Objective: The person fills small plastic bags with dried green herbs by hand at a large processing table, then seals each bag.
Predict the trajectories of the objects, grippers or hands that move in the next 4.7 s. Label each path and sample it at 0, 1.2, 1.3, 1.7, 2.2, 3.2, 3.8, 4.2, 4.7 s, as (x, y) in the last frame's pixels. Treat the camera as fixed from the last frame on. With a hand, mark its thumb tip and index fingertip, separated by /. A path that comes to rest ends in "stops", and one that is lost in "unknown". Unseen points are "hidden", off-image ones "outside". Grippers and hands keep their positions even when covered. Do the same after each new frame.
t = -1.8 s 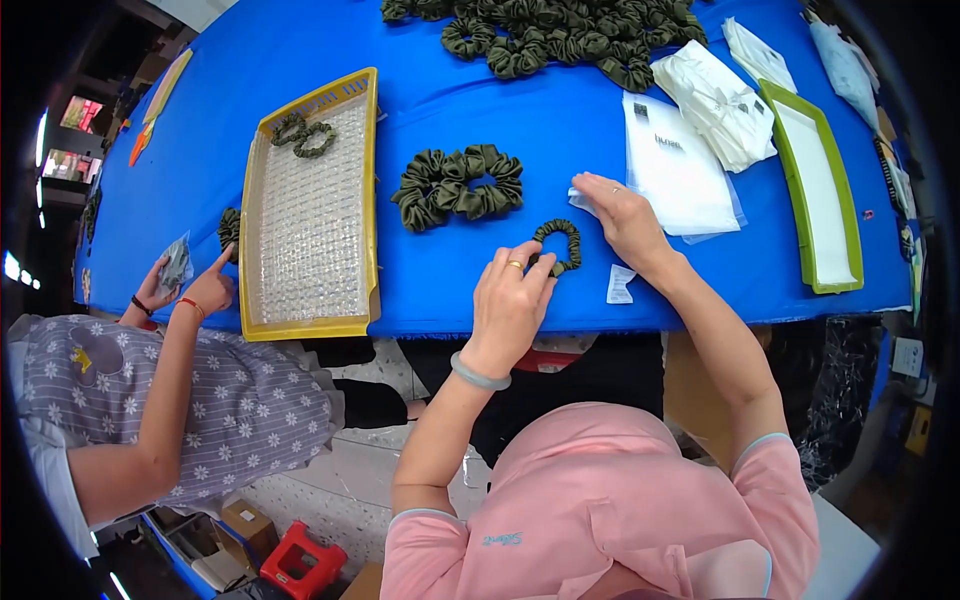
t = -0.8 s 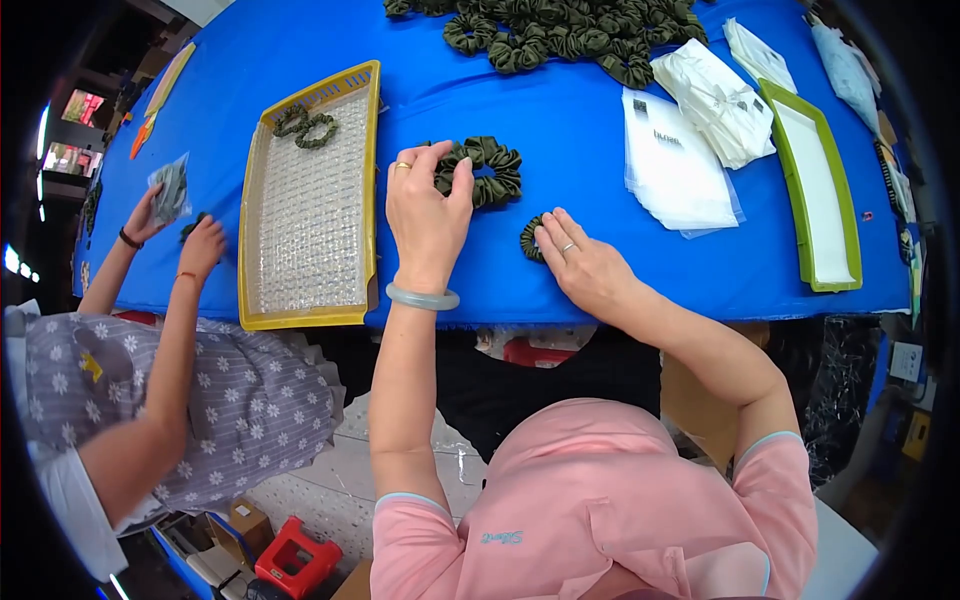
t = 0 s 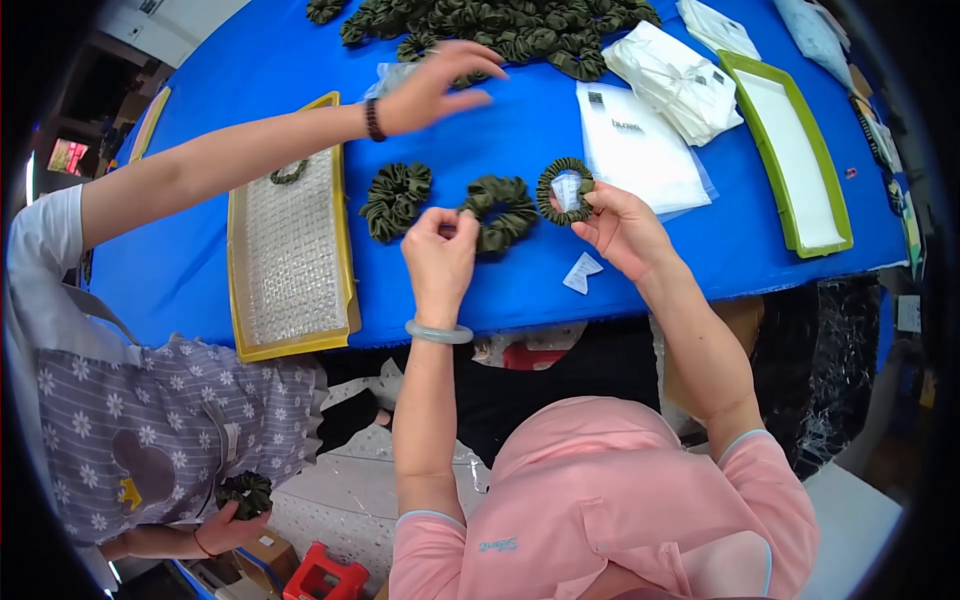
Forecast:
thin green scrunchie: (566, 190) (542, 199) (542, 199) (530, 184) hidden hidden hidden hidden hidden
large green scrunchie: (498, 213) (478, 182) (478, 182) (483, 183) (485, 193) (738, 199) (730, 200) (553, 251) (520, 226)
clear plastic bag: hidden hidden hidden hidden hidden (642, 152) (547, 195) (501, 198) (478, 185)
white paper label: (566, 192) (549, 201) (549, 201) hidden hidden hidden hidden (559, 259) (527, 231)
white paper label: hidden (540, 153) (567, 137) (498, 139) stops
left hand: (470, 219)/(465, 228) (461, 206)/(442, 186) (456, 205)/(437, 188) (459, 202)/(449, 206) (465, 208)/(463, 216) (611, 158)/(609, 152) (526, 203)/(527, 210) (511, 240)/(509, 240) (518, 226)/(515, 220)
right hand: (588, 193)/(569, 179) (558, 164)/(550, 149) (566, 147)/(560, 129) (542, 201)/(526, 179) (501, 202)/(475, 186) (753, 208)/(748, 191) (742, 210)/(736, 192) (570, 264)/(556, 245) (532, 239)/(518, 221)

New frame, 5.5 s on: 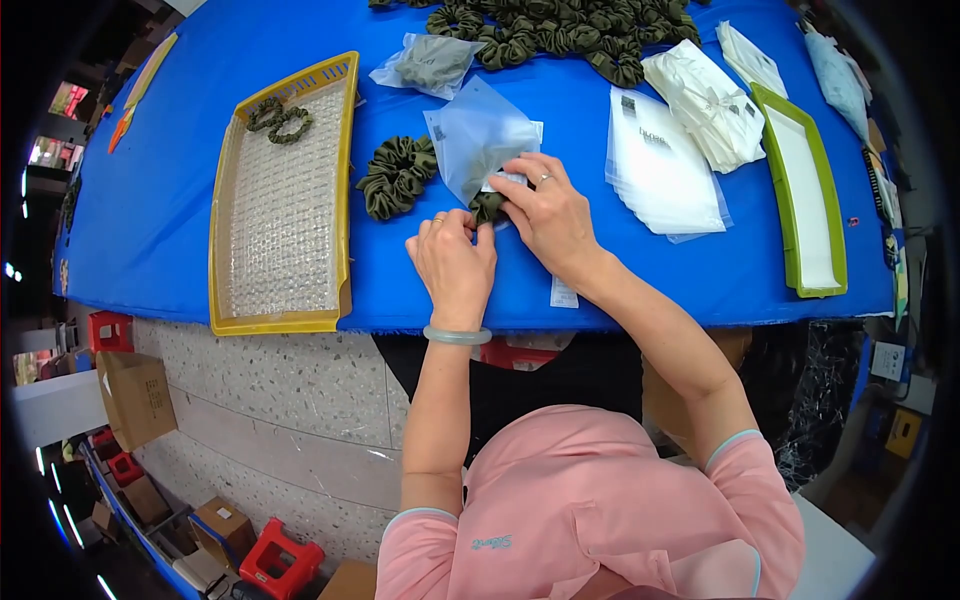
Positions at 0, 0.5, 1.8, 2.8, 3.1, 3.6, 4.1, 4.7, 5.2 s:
large green scrunchie: (490, 183) (483, 164) (507, 193) (532, 209) (530, 209) (522, 214) (529, 201) (460, 180) (460, 180)
thin green scrunchie: (290, 124) (290, 124) (290, 124) (290, 124) (290, 124) (290, 124) (290, 124) (288, 127) (404, 137)
clear plastic bag: (483, 142) (477, 141) (506, 192) (537, 224) (532, 215) (519, 214) (525, 202) (468, 180) (468, 180)
white paper label: (501, 183) (483, 158) (507, 177) (539, 198) (538, 207) (534, 213) (536, 198) hidden hidden
white paper label: (564, 291) (564, 291) (564, 291) (564, 291) (564, 291) (564, 291) (576, 329) hidden hidden
left hand: (479, 228)/(469, 226) (493, 180)/(466, 167) (497, 259)/(506, 283) (506, 268)/(516, 259) (490, 257)/(490, 263) (480, 236)/(471, 234) (540, 239)/(545, 197) (443, 247)/(421, 207) (401, 231)/(391, 205)
right hand: (509, 197)/(498, 178) (524, 179)/(530, 157) (518, 275)/(518, 273) (621, 271)/(603, 257) (589, 226)/(586, 235) (571, 203)/(582, 206) (580, 327)/(569, 314) (280, 112)/(263, 102) (294, 115)/(290, 107)

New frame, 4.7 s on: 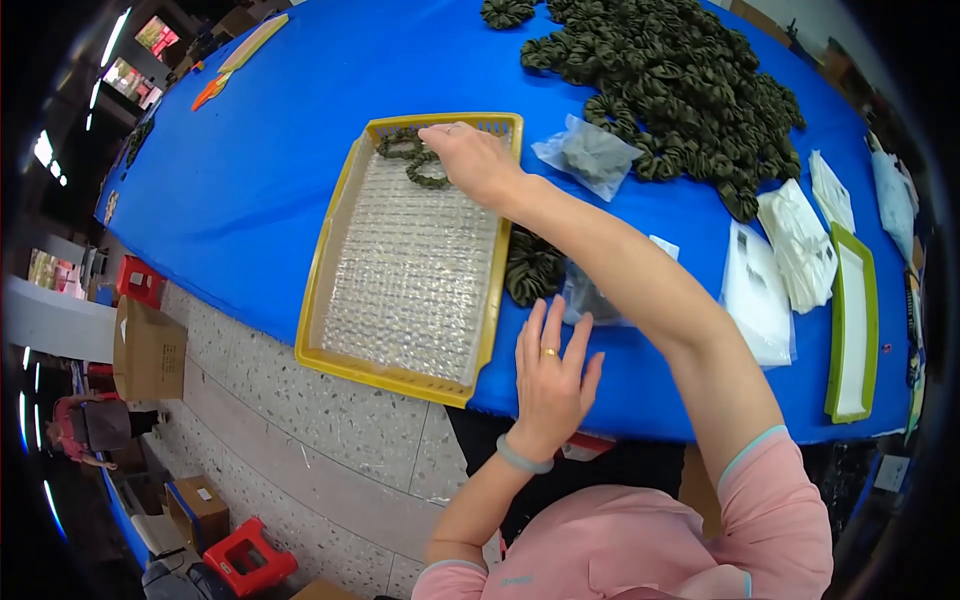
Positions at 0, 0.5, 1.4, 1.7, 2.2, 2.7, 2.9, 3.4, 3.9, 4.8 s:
large green scrunchie: (533, 264) (533, 264) (711, 391) (695, 394) (685, 403) (772, 406) (793, 412) (721, 400) (731, 365) (726, 361)
thin green scrunchie: (430, 169) (576, 235) (771, 366) hidden hidden hidden hidden hidden hidden hidden
clear plastic bag: hidden hidden (780, 319) (780, 319) (771, 310) (761, 314) (736, 358) (736, 347) (731, 349) (724, 343)
white paper label: hidden hidden hidden (706, 399) (698, 410) (715, 407) (721, 406) (735, 403) hidden hidden
left hand: (591, 353)/(587, 314) (560, 330)/(561, 304) (698, 416)/(712, 403) (698, 399)/(714, 386) (743, 308)/(741, 308) (755, 335)/(753, 337) (723, 385)/(723, 388) (725, 381)/(730, 374) (722, 359)/(724, 348) (723, 364)/(727, 356)
right hand: (441, 156)/(423, 136) (447, 162)/(441, 150) (776, 393)/(787, 358) (704, 414)/(722, 379) (697, 427)/(711, 395) (772, 422)/(777, 397) (788, 433)/(795, 410) (735, 420)/(746, 388) (748, 387)/(749, 363) (739, 381)/(747, 353)

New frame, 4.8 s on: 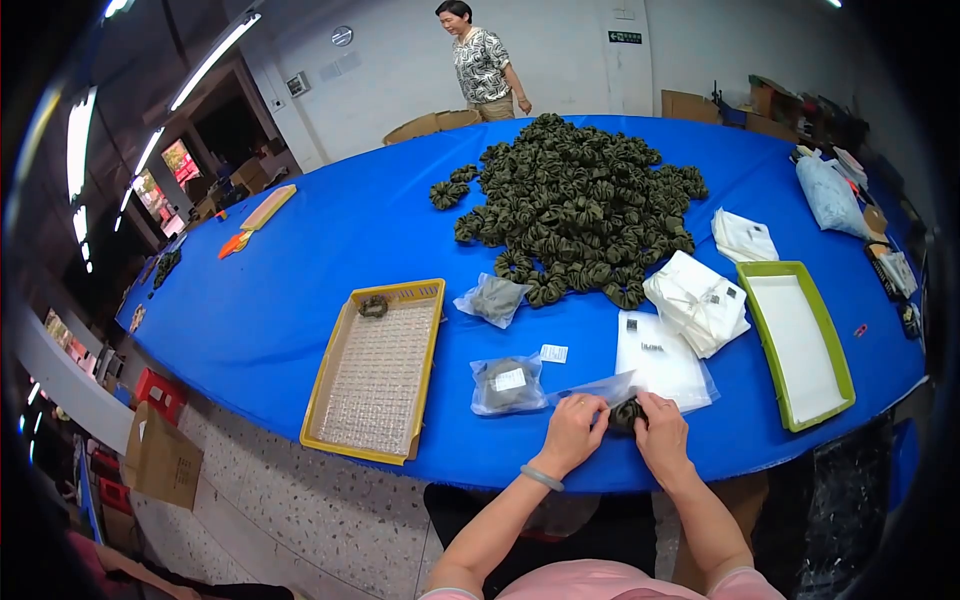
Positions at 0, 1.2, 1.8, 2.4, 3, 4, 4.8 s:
large green scrunchie: (626, 415) (586, 405) (586, 416) (591, 423) (609, 434) (593, 427) (592, 423)
clear plastic bag: (597, 396) (573, 379) (572, 381) (595, 420) (610, 449) (597, 437) (596, 433)
left hand: (606, 413)/(606, 406) (562, 406)/(569, 400) (585, 390)/(590, 385) (586, 418)/(596, 411) (591, 421)/(602, 414) (583, 481)/(580, 498) (580, 476)/(581, 499)
right hand: (636, 425)/(631, 399) (600, 417)/(597, 390) (596, 433)/(592, 405) (591, 444)/(596, 417) (631, 450)/(642, 414) (616, 482)/(617, 477) (592, 489)/(592, 486)

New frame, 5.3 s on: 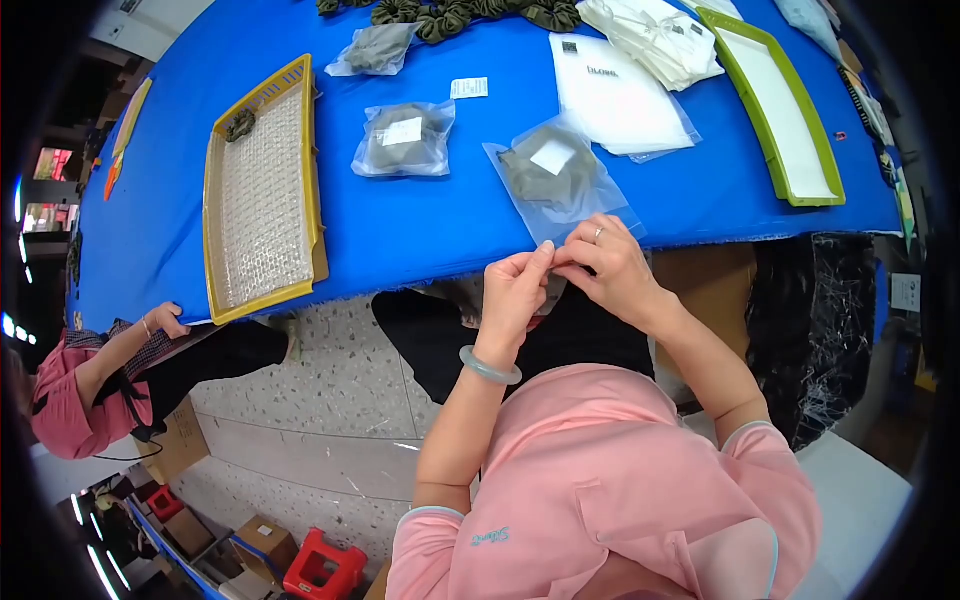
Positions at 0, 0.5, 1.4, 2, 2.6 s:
large green scrunchie: (549, 168) (578, 176) (586, 196) (377, 145) (356, 188)
clear plastic bag: (559, 183) (585, 202) (586, 199) (377, 148) (358, 189)
white paper label: (552, 156) (584, 167) (590, 192) (378, 143) (356, 185)
bagged green scrunchie: (375, 49) (375, 49) (375, 49) (375, 49) (350, 109)
left hand: (544, 251)/(552, 274) (539, 256)/(548, 263) (540, 228)/(534, 220) (326, 216)/(281, 193) (245, 141)/(238, 126)
right hand: (559, 268)/(560, 266) (834, 247)/(836, 238) (641, 197)/(642, 196) (401, 144)/(409, 123) (349, 106)/(354, 92)

